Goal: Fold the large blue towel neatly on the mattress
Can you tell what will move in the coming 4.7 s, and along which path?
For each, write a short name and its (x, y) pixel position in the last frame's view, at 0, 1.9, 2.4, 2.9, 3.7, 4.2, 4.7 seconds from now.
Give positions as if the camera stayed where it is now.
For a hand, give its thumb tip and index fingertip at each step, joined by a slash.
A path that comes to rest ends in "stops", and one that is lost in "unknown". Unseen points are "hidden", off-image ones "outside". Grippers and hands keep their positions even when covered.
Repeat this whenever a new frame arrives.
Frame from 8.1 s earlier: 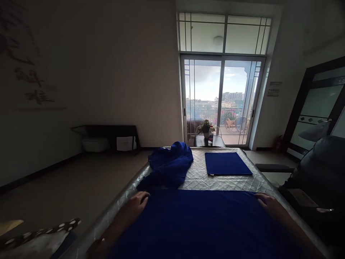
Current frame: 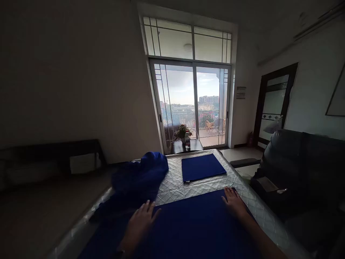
right hand: (223, 198)/(225, 189) (171, 222)/(168, 204) (169, 220)/(170, 205) (227, 198)/(228, 189) (227, 198)/(228, 189) (226, 198)/(228, 190) (196, 208)/(195, 198)

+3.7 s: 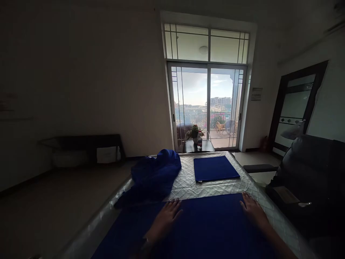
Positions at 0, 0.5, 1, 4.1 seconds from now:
left hand: (180, 212)/(181, 202) (135, 217)/(137, 206) (133, 220)/(136, 208) (140, 213)/(135, 205)
right hand: (242, 203)/(242, 194) (242, 203)/(242, 194) (211, 209)/(210, 198) (242, 203)/(244, 194)

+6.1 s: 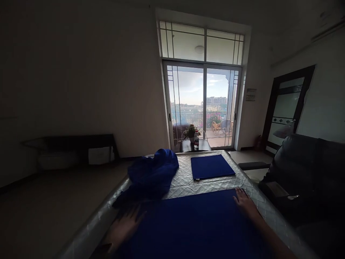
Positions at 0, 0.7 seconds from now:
left hand: (144, 212)/(139, 208) (170, 211)/(171, 200)

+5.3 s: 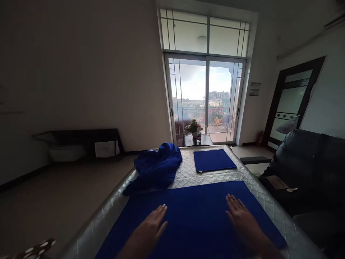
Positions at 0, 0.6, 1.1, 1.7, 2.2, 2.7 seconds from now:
left hand: (164, 224)/(167, 208) (182, 199)/(182, 190) (136, 201)/(134, 195) (190, 192)/(189, 186) (168, 197)/(167, 189) (147, 199)/(145, 192)
right hand: (226, 213)/(224, 199) (193, 198)/(188, 188) (237, 186)/(236, 181) stops

